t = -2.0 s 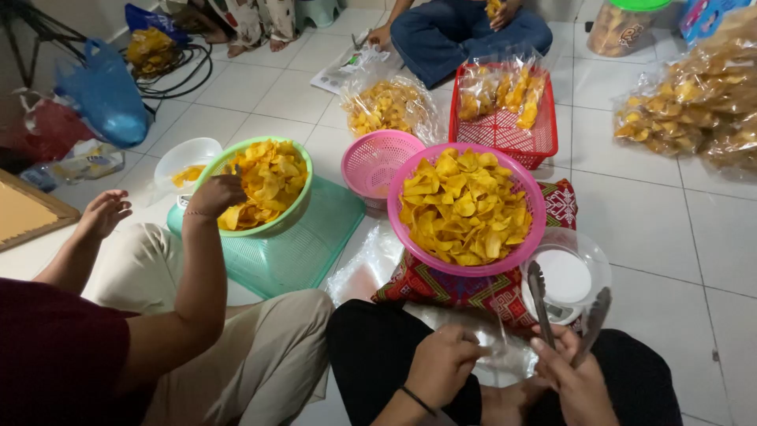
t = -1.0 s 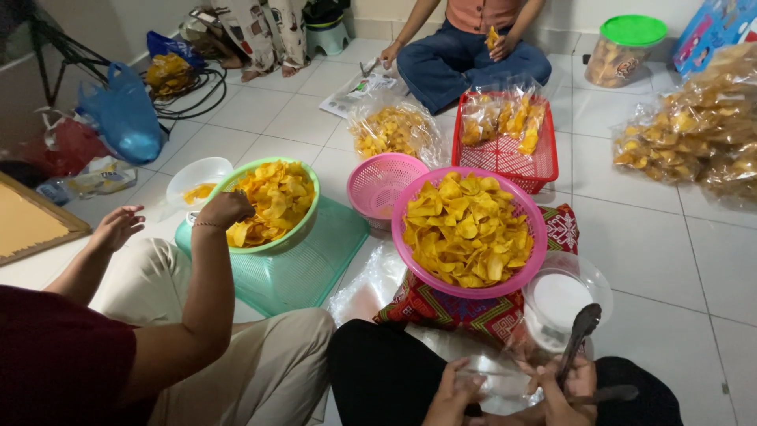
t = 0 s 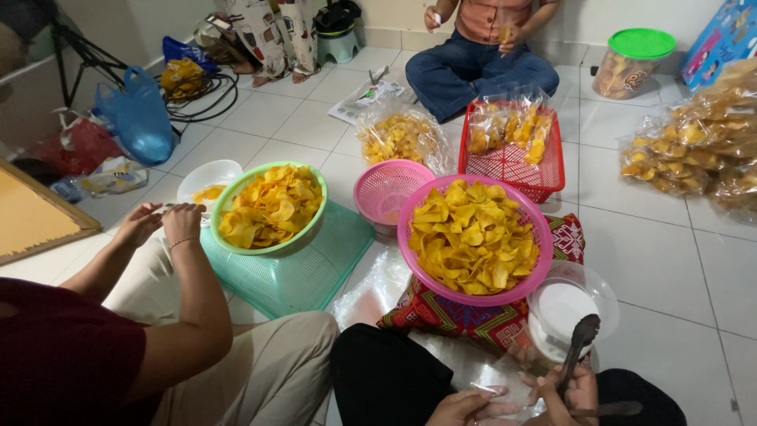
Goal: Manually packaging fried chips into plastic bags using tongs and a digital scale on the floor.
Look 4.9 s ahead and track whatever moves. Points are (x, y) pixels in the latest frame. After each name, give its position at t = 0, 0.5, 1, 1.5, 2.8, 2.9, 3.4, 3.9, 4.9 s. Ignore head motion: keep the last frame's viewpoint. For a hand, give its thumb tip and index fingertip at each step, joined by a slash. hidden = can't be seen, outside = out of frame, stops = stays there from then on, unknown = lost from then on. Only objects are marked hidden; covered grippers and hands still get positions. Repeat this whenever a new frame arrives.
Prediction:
metal tongs: (576, 369) (610, 387) (525, 405) (537, 407) (539, 413) (534, 413) (541, 411) (581, 402) (509, 400)
small clear plastic bag: (520, 379) (488, 297) (491, 299) (484, 316) (481, 327) (480, 330) (482, 333) (515, 351) (457, 346)
left hand: (484, 394)/(504, 392) (455, 331)/(472, 316) (462, 335)/(479, 313) (471, 353)/(474, 320) (471, 349)/(479, 335) (465, 345)/(474, 337) (476, 362)/(482, 338) (499, 403)/(505, 387) (474, 364)/(477, 350)
right hand: (542, 382)/(558, 369) (578, 394)/(570, 371) (512, 422)/(496, 406) (521, 410)/(509, 395) (527, 421)/(510, 408) outside/(509, 416) (525, 419)/(514, 401) (540, 404)/(538, 365) outside/(501, 374)

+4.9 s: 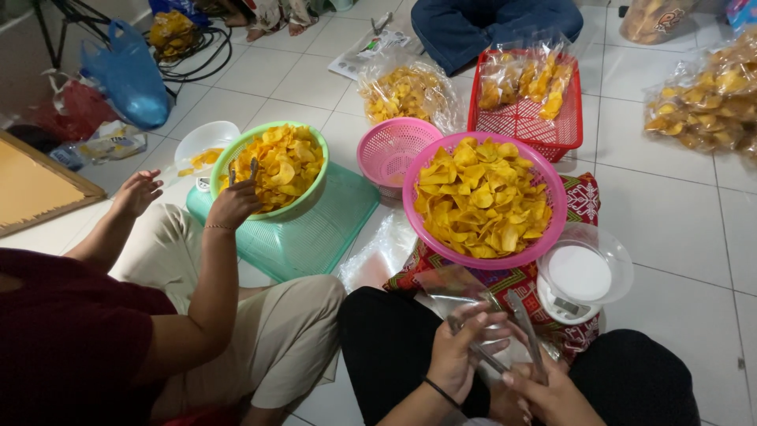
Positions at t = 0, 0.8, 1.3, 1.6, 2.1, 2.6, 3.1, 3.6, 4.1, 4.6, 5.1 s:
metal tongs: (515, 353) (528, 348) (522, 350) (522, 350) (515, 353) (506, 357) (550, 324) (520, 262) (511, 227) (537, 267) (557, 306)
small clear plastic bag: (464, 302) (461, 301) (456, 303) (456, 303) (456, 310) (451, 317) (419, 321) (418, 321) (414, 321) (410, 315) (440, 278)
large yellow fried chip: hidden hidden hidden hidden hidden hidden hidden hidden hidden (502, 236) (524, 269)
left hand: (481, 319)/(485, 306) (475, 313)/(485, 297) (468, 312)/(479, 298) (473, 315)/(482, 300) (478, 322)/(480, 306) (468, 312)/(465, 302) (398, 284)/(398, 278) (399, 287)/(400, 282) (392, 288)/(395, 284) (386, 277)/(390, 272) (406, 246)/(417, 247)
right hand: (507, 377)/(508, 328) (517, 371)/(518, 361) (515, 374)/(507, 360) (514, 373)/(507, 361) (512, 380)/(503, 366) (505, 380)/(496, 347) (581, 335)/(551, 329) (521, 275)/(535, 255) (514, 237)/(516, 233) (546, 284)/(544, 284) (579, 332)/(569, 321)

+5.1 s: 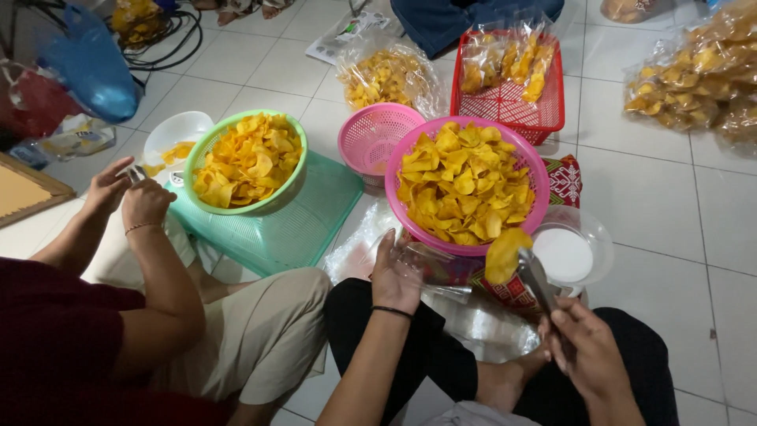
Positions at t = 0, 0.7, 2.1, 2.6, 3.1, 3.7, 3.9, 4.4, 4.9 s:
metal tongs: (538, 290) (512, 325) (509, 328) (496, 327) (501, 324) (499, 328) (497, 324) (527, 331) (513, 363)
small clear plastic bag: (423, 267) (434, 282) (433, 277) (440, 281) (445, 268) (450, 285) (445, 288) (482, 303) (487, 356)
large yellow fried chip: (506, 254) (458, 316) (433, 278) (443, 282) (449, 273) (447, 286) (444, 290) (475, 299) hidden
left hand: (387, 236)/(399, 237) (429, 250)/(435, 245) (423, 263)/(420, 248) (436, 269)/(431, 253) (477, 300)/(485, 291) (460, 299)/(470, 294) (456, 299)/(467, 291) (464, 313)/(477, 316) (474, 385)/(479, 321)
right hand: (560, 315)/(550, 304) (534, 343)/(523, 338) (532, 346)/(523, 342) (515, 346)/(506, 344) (515, 343)/(509, 335) (511, 350)/(508, 344) (510, 350)/(507, 337) (548, 352)/(540, 341) (525, 379)/(523, 371)

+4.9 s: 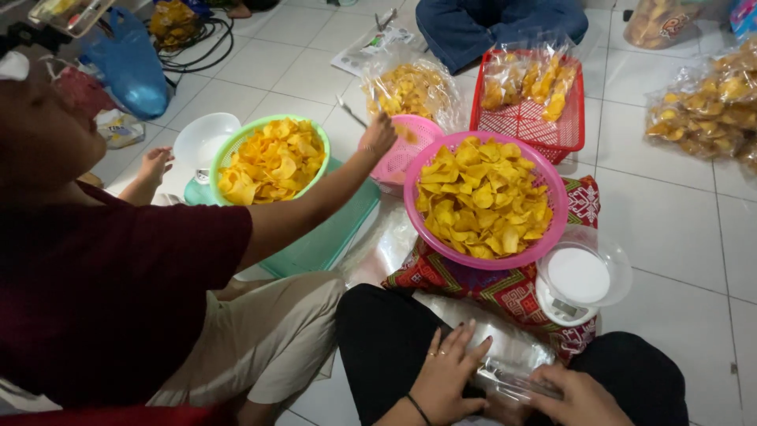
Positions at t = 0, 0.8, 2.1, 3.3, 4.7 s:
metal tongs: (523, 383) (510, 394) (524, 387) (552, 368) (572, 353)
small clear plastic bag: (497, 374) (495, 393) (494, 380) (486, 335) (513, 319)
large yellow fried chip: hidden hidden hidden (450, 320) (484, 301)
left hand: (483, 403)/(491, 338) (491, 392)/(493, 374) (475, 371)/(466, 366) (454, 318)/(460, 320) (332, 322)/(341, 321)
right hand: (535, 401)/(533, 393) (514, 409)/(520, 395) (533, 414)/(540, 381) (572, 397)/(568, 372) (586, 386)/(591, 367)

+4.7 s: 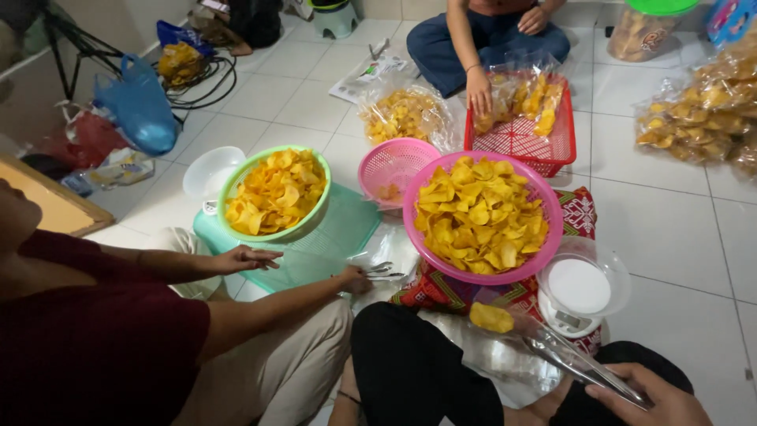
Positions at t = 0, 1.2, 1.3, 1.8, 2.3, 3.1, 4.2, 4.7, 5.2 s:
metal tongs: (582, 366) (544, 378) (553, 380) (583, 384) (621, 395) (691, 401) (708, 392) (701, 377) (634, 310)
small clear plastic bag: (520, 334) (494, 367) (498, 368) (491, 359) (500, 363) (496, 360) (481, 351) (491, 352) (496, 352)
left hand: (342, 347)/(350, 346) (469, 373)/(462, 358) (470, 373)/(463, 358) (467, 377)/(458, 358) (480, 380)/(472, 360) (482, 381)/(477, 357) (487, 366)/(481, 342) (487, 367)/(481, 352) (493, 376)/(485, 357)
right hand: (599, 399)/(602, 379) (553, 413)/(552, 361) (565, 415)/(566, 373) (598, 421)/(597, 389) (632, 423)/(627, 399) outside/(718, 397) outside/(735, 406) (704, 413)/(725, 390) (642, 337)/(663, 322)

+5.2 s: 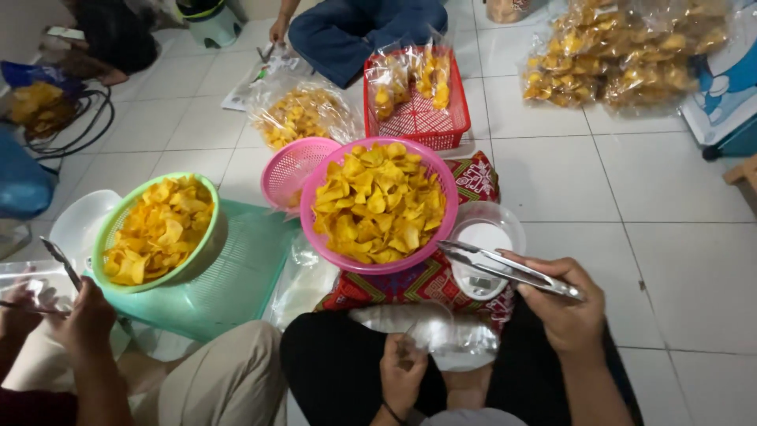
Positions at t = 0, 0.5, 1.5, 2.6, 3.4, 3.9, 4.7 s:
metal tongs: (511, 269) (528, 239) (461, 226) (451, 218) (500, 243) (497, 280) (493, 244)
small clear plastic bag: (422, 333) (407, 342) (395, 340) (399, 324) (403, 308) (409, 307) (384, 325)
small yellow fried chip: hidden hidden hidden hidden (420, 249) (416, 284) (379, 339)
left hand: (424, 356)/(413, 340) (420, 351)/(409, 343) (414, 348)/(401, 338) (414, 343)/(396, 335) (410, 329)/(391, 322) (416, 328)/(395, 318) (396, 338)/(376, 329)
right hand: (523, 292)/(534, 274) (537, 259)/(551, 237) (466, 232)/(473, 217) (457, 233)/(459, 209) (511, 258)/(520, 236) (505, 300)/(512, 278) (503, 260)/(515, 240)

